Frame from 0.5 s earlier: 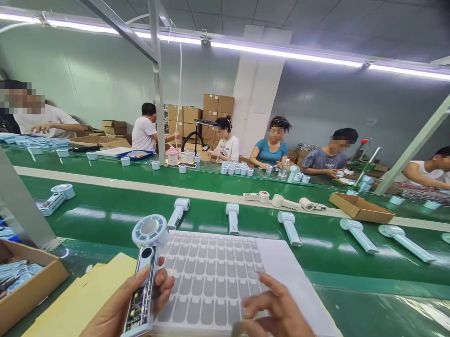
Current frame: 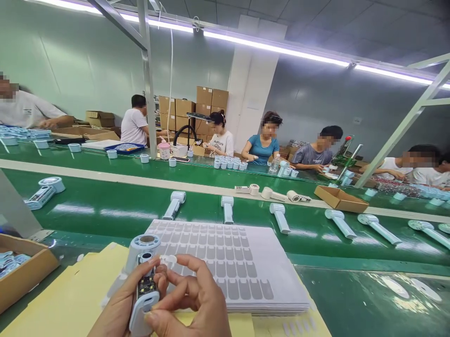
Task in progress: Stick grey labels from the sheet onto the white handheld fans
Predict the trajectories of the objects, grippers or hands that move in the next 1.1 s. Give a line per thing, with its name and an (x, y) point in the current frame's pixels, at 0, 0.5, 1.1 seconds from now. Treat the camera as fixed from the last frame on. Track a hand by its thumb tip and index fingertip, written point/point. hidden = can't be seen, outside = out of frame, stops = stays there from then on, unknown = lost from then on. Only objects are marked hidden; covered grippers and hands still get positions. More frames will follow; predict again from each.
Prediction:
right hand: (138, 330)/(170, 264) (149, 324)/(167, 264) (126, 330)/(169, 253)

